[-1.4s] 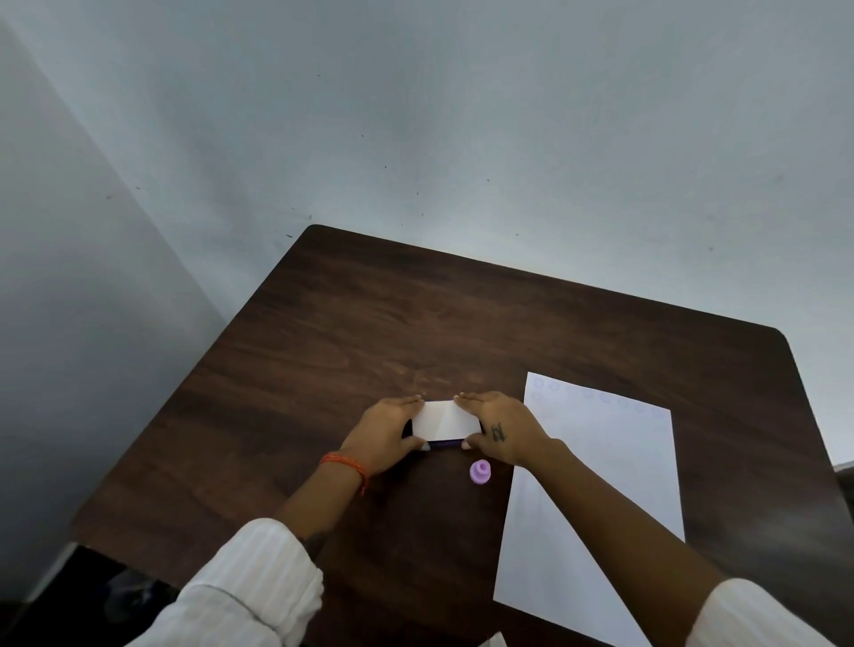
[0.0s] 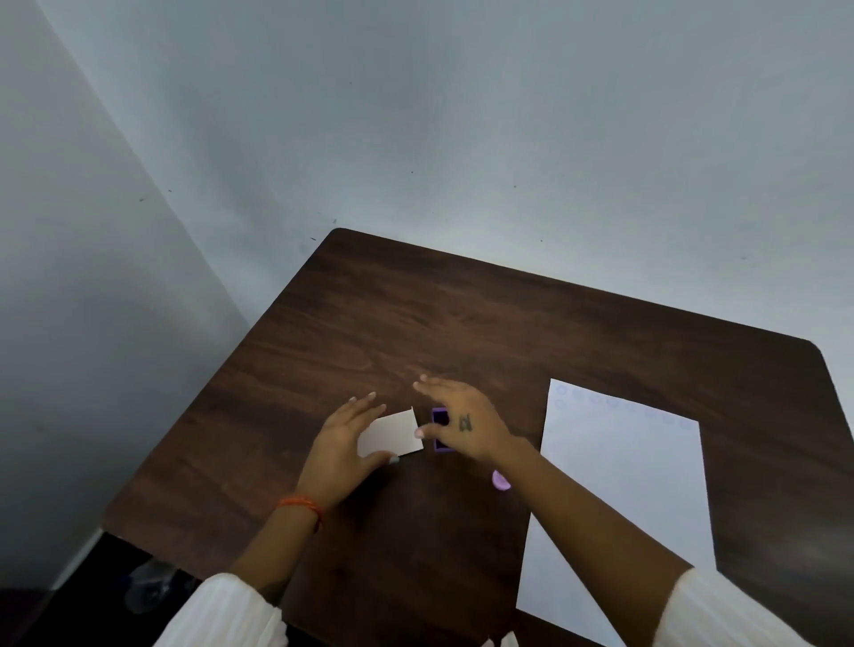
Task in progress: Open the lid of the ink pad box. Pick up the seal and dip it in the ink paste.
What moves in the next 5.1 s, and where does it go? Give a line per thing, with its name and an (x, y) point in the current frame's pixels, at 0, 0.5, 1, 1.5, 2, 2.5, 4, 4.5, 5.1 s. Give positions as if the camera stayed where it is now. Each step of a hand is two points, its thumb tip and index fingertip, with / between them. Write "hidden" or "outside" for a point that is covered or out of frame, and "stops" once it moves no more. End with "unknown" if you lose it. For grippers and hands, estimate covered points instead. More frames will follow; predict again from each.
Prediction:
small pink seal stamp: (502, 478) (502, 478) (508, 473) (521, 467) (520, 471) (527, 468) (446, 431) (447, 427) (445, 423)
left hand: (394, 453)/(382, 398) (490, 484)/(485, 432) (504, 487)/(504, 460) (513, 479)/(509, 459) (509, 480)/(507, 461) (510, 484)/(510, 469) (450, 448)/(433, 397) stops
right hand: (416, 430)/(415, 378) (500, 462)/(510, 429) (501, 468)/(502, 468) (512, 460)/(514, 458) (512, 466)/(515, 460) (523, 463)/(523, 454) (451, 445)/(440, 415) (450, 426)/(446, 423) (446, 442)/(440, 406)

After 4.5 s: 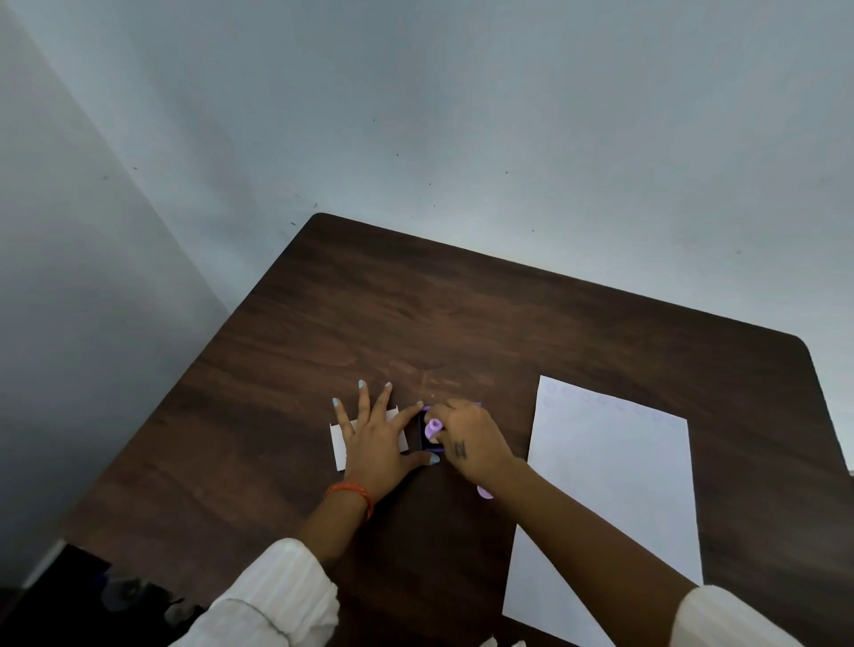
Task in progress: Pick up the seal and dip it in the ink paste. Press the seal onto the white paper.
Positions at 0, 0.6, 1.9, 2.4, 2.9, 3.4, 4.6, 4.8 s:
small pink seal stamp: (434, 428) (431, 423) (430, 436) (549, 438) (634, 456) (608, 408) (564, 403) (563, 403)
left hand: (437, 451)/(420, 397) (437, 450)/(420, 398) (436, 451)/(420, 398) (467, 445)/(450, 381) (546, 442)/(543, 388) (545, 429)/(544, 376) stops
right hand: (437, 427)/(433, 423) (432, 443)/(427, 405) (432, 438)/(426, 422) (551, 441)/(543, 431) (637, 461)/(626, 448) (608, 409)/(604, 401) (563, 408)/(564, 388) (565, 409)/(565, 390)

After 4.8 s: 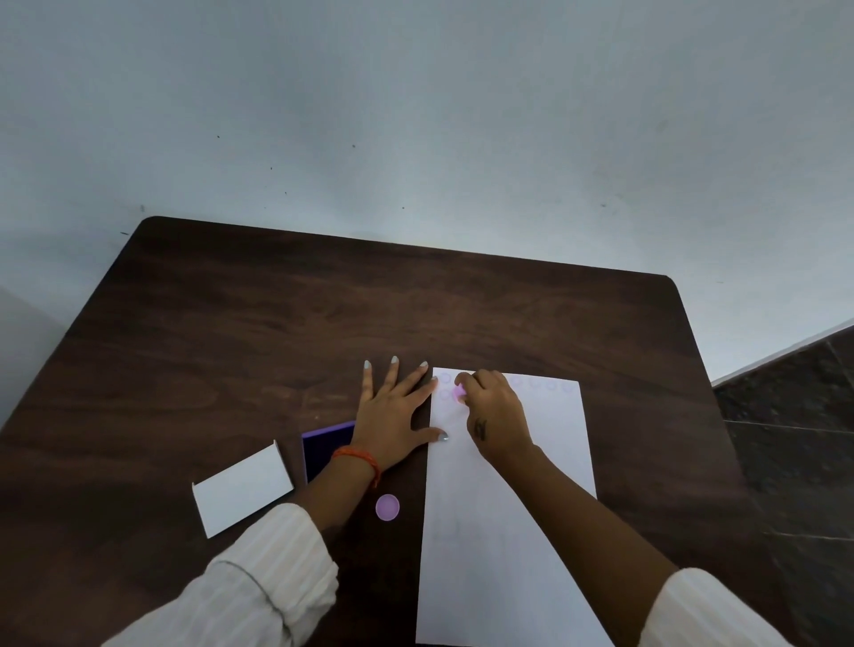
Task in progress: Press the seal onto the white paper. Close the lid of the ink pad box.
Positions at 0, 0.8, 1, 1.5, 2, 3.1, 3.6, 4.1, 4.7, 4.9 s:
small pink seal stamp: (459, 392) (466, 386) (493, 370) (495, 447) (454, 488) (416, 491) (414, 487) (413, 493) (410, 494) (402, 496)
left hand: (445, 427)/(436, 368) (445, 426)/(436, 368) (446, 414)/(436, 357) (404, 515)/(391, 457) (398, 518)/(389, 486) (394, 514)/(394, 481) (398, 505)/(393, 479) (396, 518)/(395, 492) (395, 521)/(387, 486) (379, 530)/(363, 472)
right hand: (462, 398)/(460, 377) (460, 384)/(463, 376) (488, 367)/(493, 364) (497, 458)/(486, 445) (459, 497)/(448, 484) (406, 500)/(406, 482) (399, 500)/(408, 471) (405, 504)/(406, 488) (400, 497)/(405, 489) (394, 503)/(390, 498)

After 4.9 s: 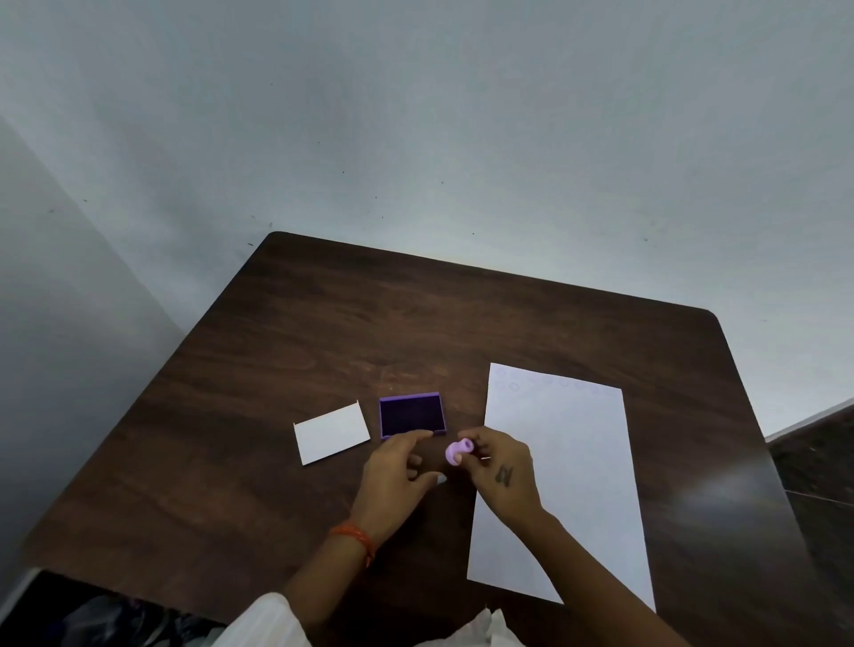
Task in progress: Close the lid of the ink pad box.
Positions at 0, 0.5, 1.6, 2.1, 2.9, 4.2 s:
white ink pad lid: (331, 434) (331, 434) (329, 436) (401, 401) (414, 416) (411, 416)
left hand: (441, 472)/(431, 425) (429, 476)/(419, 431) (323, 456)/(309, 411) (386, 419)/(377, 368) (399, 431)/(391, 384) (399, 433)/(390, 389)
right hand: (458, 445)/(453, 446) (443, 444)/(451, 438) (353, 441)/(336, 396) (419, 415)/(414, 368) (430, 429)/(429, 385) (426, 431)/(424, 388)

